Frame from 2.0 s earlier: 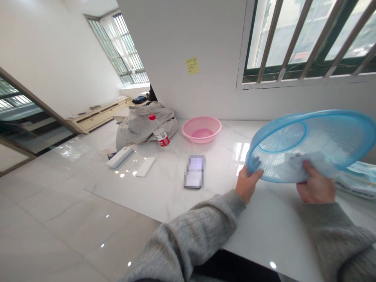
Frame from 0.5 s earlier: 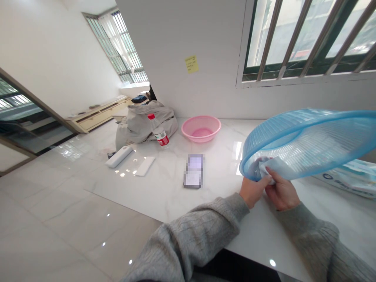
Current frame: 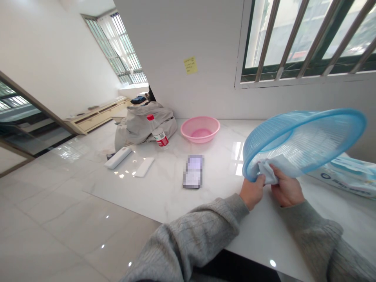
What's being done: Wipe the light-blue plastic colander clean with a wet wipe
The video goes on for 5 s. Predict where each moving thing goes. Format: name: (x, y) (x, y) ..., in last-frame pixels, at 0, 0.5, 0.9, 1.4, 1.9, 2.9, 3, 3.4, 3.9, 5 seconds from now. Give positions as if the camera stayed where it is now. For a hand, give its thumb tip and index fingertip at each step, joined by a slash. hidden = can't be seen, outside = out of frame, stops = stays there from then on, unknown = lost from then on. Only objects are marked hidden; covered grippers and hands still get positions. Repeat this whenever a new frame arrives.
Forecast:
light-blue plastic colander: (303, 144) (309, 148) (307, 145) (307, 144) (308, 145) (312, 146) (312, 145) (293, 146) (280, 143) (285, 141)
white wet wipe: (276, 168) (301, 166) (272, 169) (272, 169) (275, 168) hidden hidden hidden (275, 167) (279, 166)
left hand: (267, 174)/(265, 163) (271, 175)/(263, 164) (266, 171)/(261, 161) (271, 173)/(261, 160) (269, 173)/(267, 162) (265, 173)/(265, 166) (265, 173)/(266, 166) (254, 169)/(255, 166) (251, 167)/(248, 159) (255, 167)/(248, 159)
right hand: (270, 164)/(273, 161) (295, 160)/(306, 154) (266, 164)/(265, 161) (267, 165)/(267, 160) (265, 165)/(264, 160) unknown

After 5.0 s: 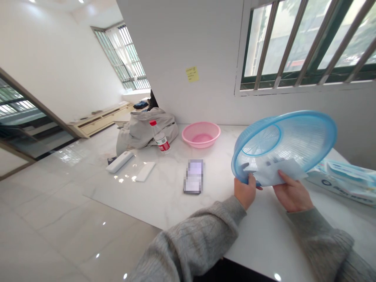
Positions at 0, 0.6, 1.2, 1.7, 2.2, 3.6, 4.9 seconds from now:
light-blue plastic colander: (284, 147) (294, 150) (297, 150) (297, 151) (287, 150) (311, 152) (299, 151)
left hand: (255, 172)/(249, 165) (257, 172)/(251, 164) (261, 174)/(253, 165) (266, 176)/(254, 166) (262, 174)/(251, 164) (266, 176)/(265, 170) (269, 179)/(260, 170)
right hand: (278, 169)/(283, 163) (279, 170)/(284, 161) (275, 170)/(281, 165) (275, 169)/(280, 166) (281, 166)/(283, 159) (268, 170)/(272, 162) (281, 166)/(284, 161)

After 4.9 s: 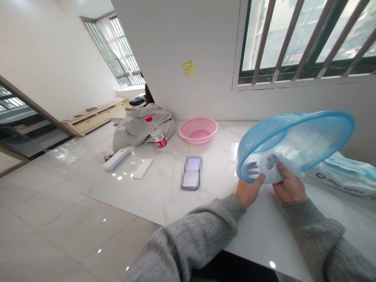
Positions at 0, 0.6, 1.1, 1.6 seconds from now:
light-blue plastic colander: (295, 146) (285, 147) (297, 148) (280, 146)
white wet wipe: (276, 169) (265, 168) (270, 169) (261, 165)
left hand: (266, 174)/(256, 165) (251, 167)/(249, 162) (254, 166)/(253, 162) (249, 163)/(245, 159)
right hand: (277, 161)/(280, 156) (262, 169)/(263, 159) (270, 163)/(270, 159) (261, 166)/(258, 162)

